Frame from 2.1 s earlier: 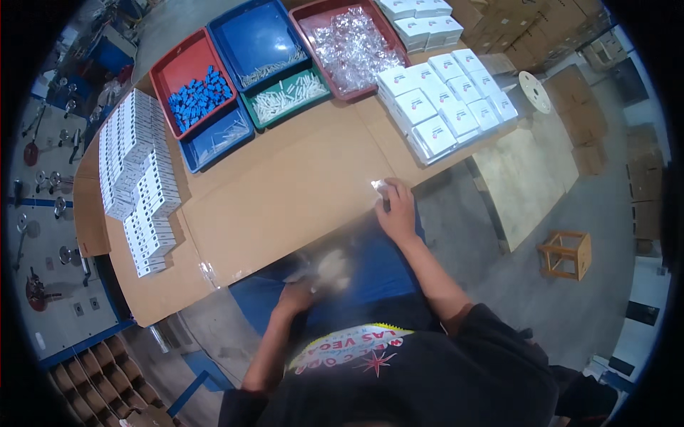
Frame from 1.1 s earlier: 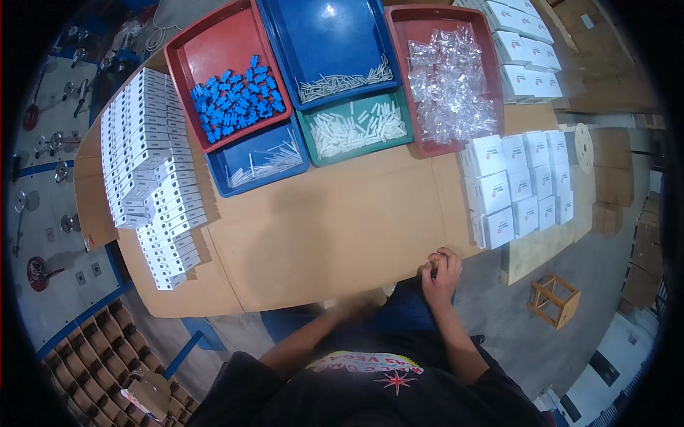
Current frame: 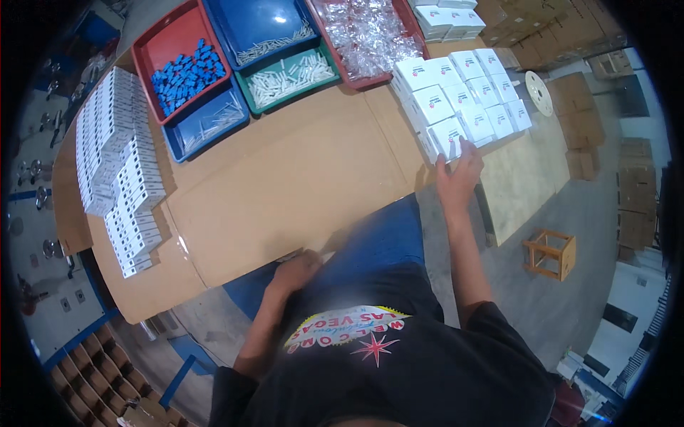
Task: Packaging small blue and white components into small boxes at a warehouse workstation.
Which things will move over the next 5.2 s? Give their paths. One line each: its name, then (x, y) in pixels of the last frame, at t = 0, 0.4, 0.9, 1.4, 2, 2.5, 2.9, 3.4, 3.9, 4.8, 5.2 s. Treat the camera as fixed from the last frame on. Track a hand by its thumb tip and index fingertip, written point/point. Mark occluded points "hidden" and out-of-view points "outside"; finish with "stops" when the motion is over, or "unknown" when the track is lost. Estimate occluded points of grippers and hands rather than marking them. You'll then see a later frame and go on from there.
white square box base with internal fittings: (446, 140) (443, 140) (442, 143) (390, 167) (331, 224) (329, 233) (336, 238) (303, 194) (292, 184) (299, 191) (300, 189)
white square box lid: (448, 136) (446, 136) (444, 138) (391, 162) (334, 216) (332, 226) (335, 229) (348, 176) (335, 163) stops
left hand: (319, 262)/(315, 262) (306, 269)/(301, 266) (365, 242)/(364, 238) (366, 155)/(377, 140) (320, 198)/(342, 190) (323, 208)/(344, 201) (324, 208)/(343, 203) (278, 182)/(305, 164) (267, 175)/(290, 159) (278, 185)/(287, 173) (286, 188)/(280, 176)
right hand: (444, 158)/(460, 140) (438, 156)/(454, 142) (431, 159)/(450, 148) (381, 191)/(407, 164) (327, 239)/(319, 213) (324, 243)/(314, 225) (321, 244)/(318, 223) (326, 189)/(346, 171) (327, 186)/(342, 175) (368, 74)/(370, 71) (366, 68)/(371, 63)

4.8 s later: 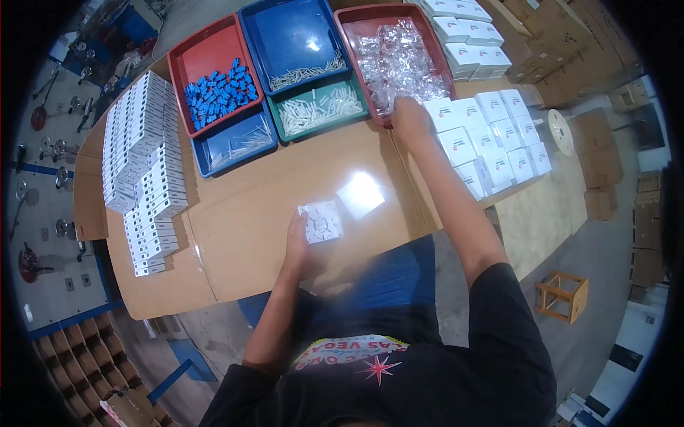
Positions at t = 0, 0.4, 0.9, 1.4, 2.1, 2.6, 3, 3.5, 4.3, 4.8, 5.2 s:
small clear plastic bag: hidden hidden (410, 96) (423, 99) (322, 206) (311, 223) (318, 221) (318, 218) (310, 213) (307, 204) (310, 218)
white plastic wall plug: hidden hidden hidden hidden hidden hidden hidden (323, 109) (326, 103) (306, 184) (303, 213)
left hand: (301, 212)/(311, 201) (309, 216)/(304, 203) (315, 217)/(306, 204) (306, 214)/(298, 202) (301, 200)/(314, 190) (307, 221)/(315, 217) (315, 226)/(319, 221) (309, 212)/(318, 208) (301, 204)/(309, 202) (297, 201)/(306, 196) (304, 215)/(308, 207)
right hand: (398, 111)/(400, 108) (397, 105)/(401, 100) (406, 97)/(411, 95) (413, 96)/(416, 91) (338, 208)/(339, 198) (320, 107)/(326, 98) (324, 112)/(324, 109) (323, 112)/(322, 110) (324, 106)/(325, 101) (312, 179)/(310, 175) (309, 213)/(304, 205)

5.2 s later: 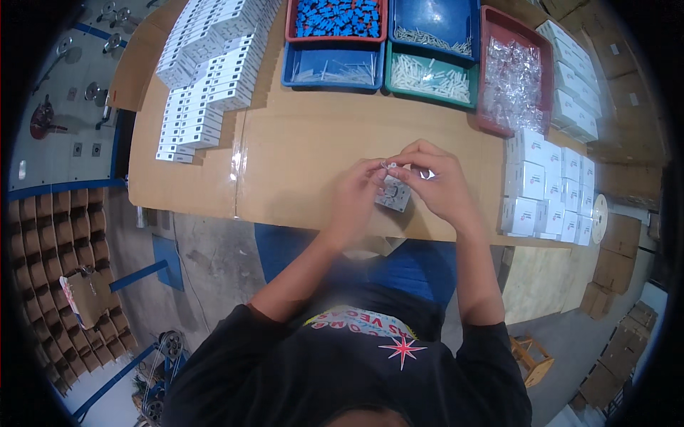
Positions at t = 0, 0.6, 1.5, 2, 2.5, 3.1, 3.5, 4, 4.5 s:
small metal screw: hidden hidden hidden hidden (425, 36) (411, 118) (387, 163) (384, 169) hidden
left hand: (382, 170)/(387, 163) (377, 173)/(381, 162) (374, 180)/(380, 176) (377, 181)/(382, 177) (372, 176)/(377, 173) (371, 164)/(378, 159) (372, 170)/(381, 164) (370, 175)/(381, 167) (375, 172)/(386, 163)
right hand: (397, 171)/(394, 160) (390, 184)/(391, 173) (431, 38)/(431, 34) (429, 39)/(426, 36) (424, 34)/(424, 33) (415, 123)/(412, 116) (401, 167)/(398, 161) (398, 171)/(396, 165) (391, 173)/(390, 166)

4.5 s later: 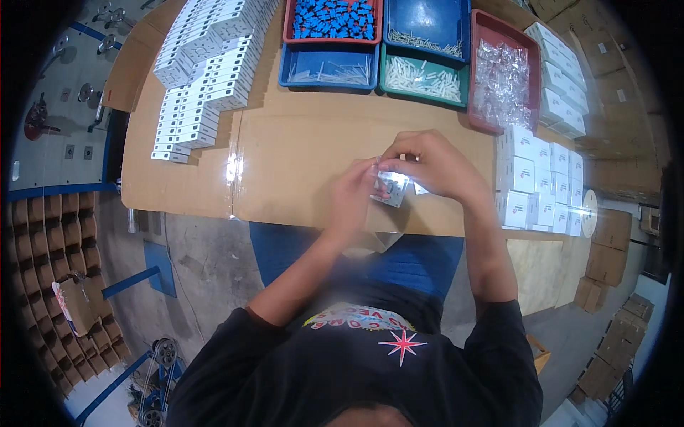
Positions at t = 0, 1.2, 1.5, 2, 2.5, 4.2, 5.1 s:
small clear plastic bag: (382, 176) (358, 170) (344, 168) (344, 156) (359, 169) (375, 172) (376, 176)
thin translucent plastic tube: hidden hidden (356, 63) (347, 115) (363, 162) hidden hidden
left hand: (373, 167)/(383, 159) (344, 168)/(348, 164) (334, 163)/(342, 162) (330, 154)/(340, 151) (344, 164)/(355, 160) (361, 174)/(360, 166) (367, 175)/(366, 166)
right hand: (390, 166)/(388, 160) (360, 66)/(357, 64) (363, 66)/(361, 65) (364, 111)/(364, 108) (389, 159)/(389, 155) (376, 173)/(374, 161) (392, 170)/(386, 164)

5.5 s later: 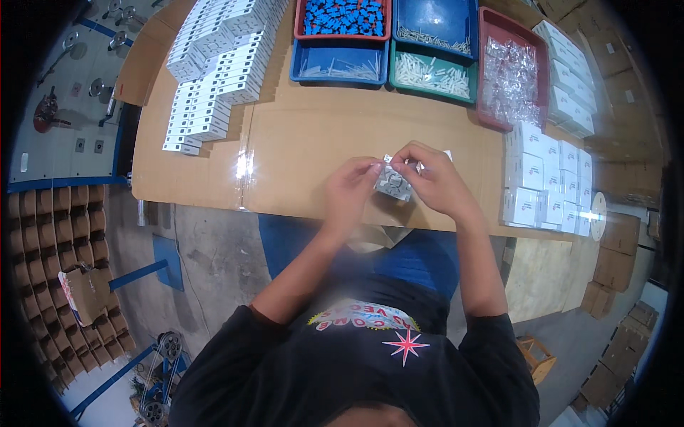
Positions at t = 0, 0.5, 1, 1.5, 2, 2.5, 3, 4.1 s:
small clear plastic bag: (386, 169) (388, 172) (392, 172) (391, 168) (391, 166) (393, 178) (391, 182) (390, 172)
left hand: (376, 168)/(379, 161) (377, 167)/(380, 167) (384, 168)/(387, 163) (383, 159)/(386, 159) (386, 154)/(385, 151) (384, 183)/(382, 168) (385, 186)/(384, 176) (384, 196)/(373, 161)
right hand: (397, 166)/(398, 164) (392, 172)/(396, 170) (395, 170)/(399, 170) (397, 164)/(401, 163) (397, 158)/(398, 157) (405, 177)/(406, 174) (398, 190)/(399, 182) (395, 148)/(394, 137)

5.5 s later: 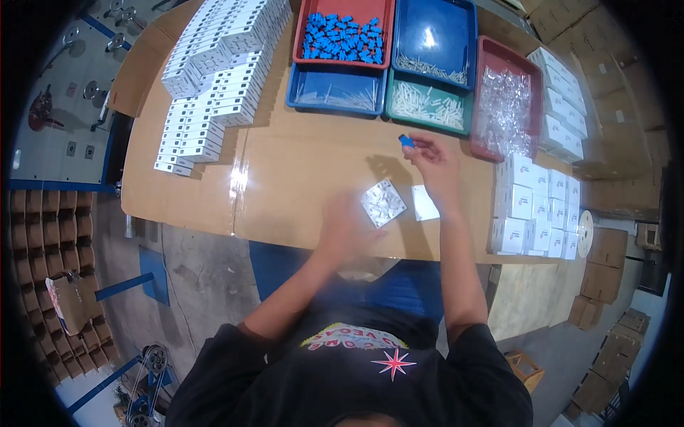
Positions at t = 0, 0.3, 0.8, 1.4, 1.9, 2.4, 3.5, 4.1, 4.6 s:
white square box base with internal fittings: (383, 203) (385, 200) (386, 202) (383, 197) (383, 196) (389, 193) (391, 188) (387, 187) (383, 195)
small blue connector: (406, 141) (403, 180) (394, 183) (378, 195) (371, 198) (372, 204) (377, 201) (377, 190) (380, 187)
left hand: (384, 233)/(365, 190) (380, 232)/(367, 194) (384, 230)/(370, 193) (386, 225)/(365, 190) (392, 222)/(363, 194) (380, 216)/(369, 196) (380, 213)/(373, 169) (397, 268)/(392, 248) (378, 220)/(356, 181)
right hand: (407, 149)/(411, 135) (403, 189)/(405, 178) (396, 191)/(396, 178) (380, 201)/(379, 190) (378, 198)/(376, 192) (381, 203)/(380, 198) (385, 205)/(382, 199) (386, 194)/(386, 189) (385, 196)/(387, 189)

